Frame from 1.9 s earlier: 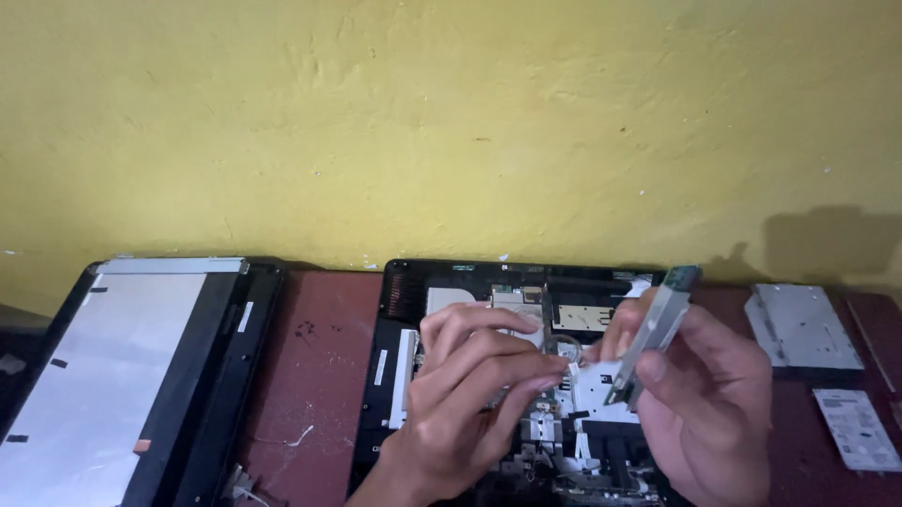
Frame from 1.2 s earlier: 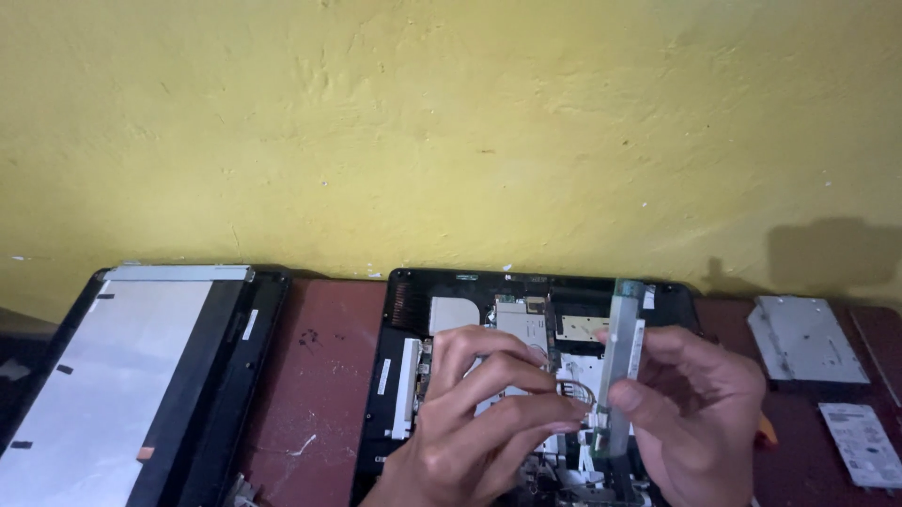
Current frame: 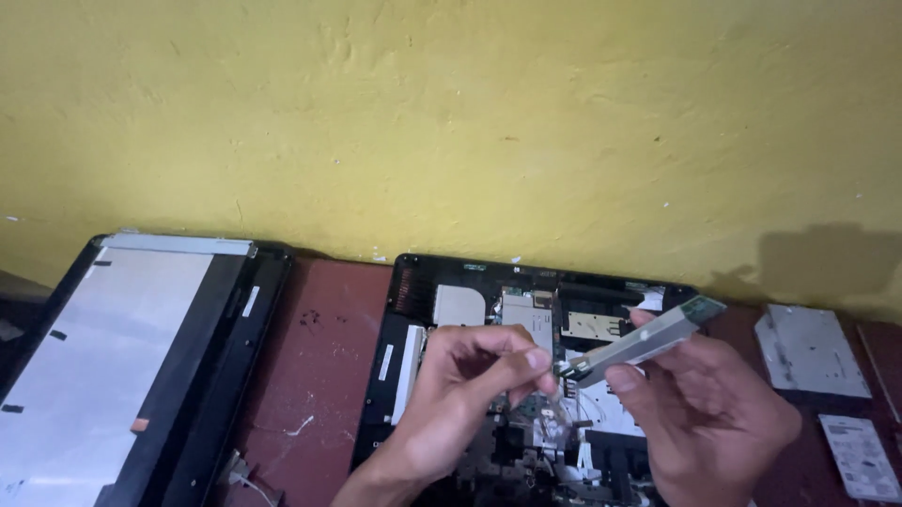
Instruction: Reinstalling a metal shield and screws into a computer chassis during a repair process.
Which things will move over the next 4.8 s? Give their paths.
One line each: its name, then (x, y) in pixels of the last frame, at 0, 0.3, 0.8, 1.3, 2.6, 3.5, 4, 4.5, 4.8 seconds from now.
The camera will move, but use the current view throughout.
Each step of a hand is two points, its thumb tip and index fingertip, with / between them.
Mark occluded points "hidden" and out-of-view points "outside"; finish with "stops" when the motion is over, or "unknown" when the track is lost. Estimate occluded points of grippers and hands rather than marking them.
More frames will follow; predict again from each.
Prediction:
narrow green circuit board with silver cover and attached cable: (641, 341) (640, 348) (644, 383) (644, 420) (656, 383) (651, 379) (634, 389) (612, 435) (601, 446)
left hand: (548, 353)/(556, 390) (562, 357)/(566, 389) (559, 360)/(566, 388) (572, 383)/(566, 399) (566, 444)/(588, 431) (567, 387)/(575, 423) (557, 364)/(568, 406) (569, 394)/(561, 406) (579, 404)/(561, 419)
right hand: (615, 364)/(646, 338) (606, 364)/(641, 325) (602, 364)/(609, 362) (648, 419)/(629, 390) (660, 433)/(683, 358) (633, 409)/(664, 374) (611, 388)/(608, 406) (659, 488)/(625, 433) (652, 498)/(609, 431)

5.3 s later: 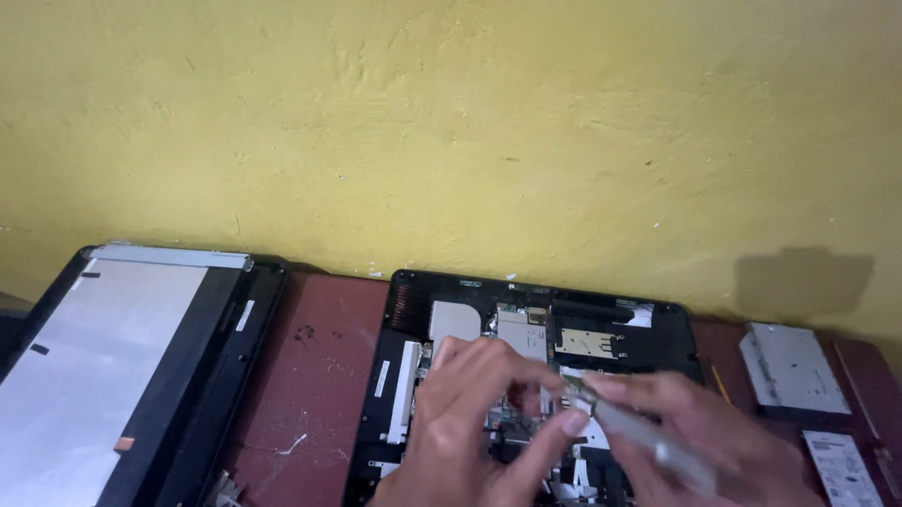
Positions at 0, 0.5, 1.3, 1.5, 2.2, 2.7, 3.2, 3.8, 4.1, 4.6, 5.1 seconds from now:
narrow green circuit board with silver cover and attached cable: (637, 431) (614, 341) (564, 305) (566, 306) (519, 338) (503, 322) (418, 273) (548, 365) (551, 361) stops
left hand: (583, 406)/(563, 393) (556, 387)/(571, 382) (544, 349)/(541, 347) (544, 350)/(545, 350) (521, 350)/(572, 318) (515, 341)/(522, 277) (443, 287)/(438, 242) (549, 384)/(558, 317) (554, 379)/(554, 313) (547, 374)/(569, 317) (551, 366)/(564, 317)
right hand: (617, 440)/(603, 380) (606, 404)/(644, 356) (553, 385)/(581, 347) (554, 385)/(583, 348) (581, 361)/(584, 328) (571, 387)/(562, 365) (672, 392)/(678, 372) (538, 401)/(562, 384) (565, 387)/(588, 376) (577, 381)/(599, 380) (569, 368)/(585, 385)

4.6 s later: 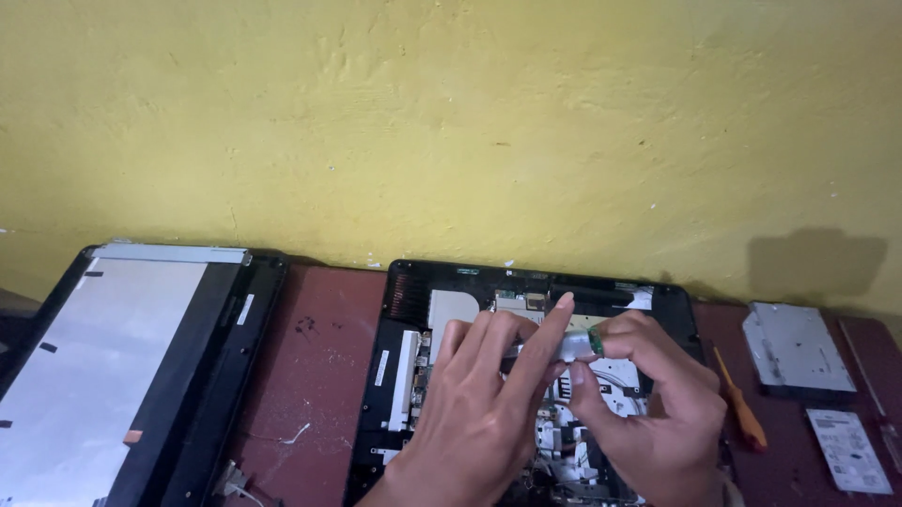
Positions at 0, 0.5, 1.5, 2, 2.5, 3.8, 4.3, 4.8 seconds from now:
narrow green circuit board with silver cover and attached cable: (557, 346) (557, 343) (524, 342) (529, 355) (532, 357) (554, 360) (562, 346) (531, 367)
left hand: (546, 356)/(566, 298) (550, 347)/(562, 297) (552, 350)/(549, 297) (557, 357)/(556, 311) (559, 360)/(558, 322) (578, 376)/(574, 323) (554, 364)/(577, 324) (558, 363)/(571, 349)
right hand: (577, 362)/(599, 361) (569, 349)/(586, 366) (559, 345)/(567, 334) (569, 342)/(578, 356) (573, 349)/(581, 356) (591, 361)/(604, 371) (580, 359)/(583, 363) (577, 365)/(585, 370)

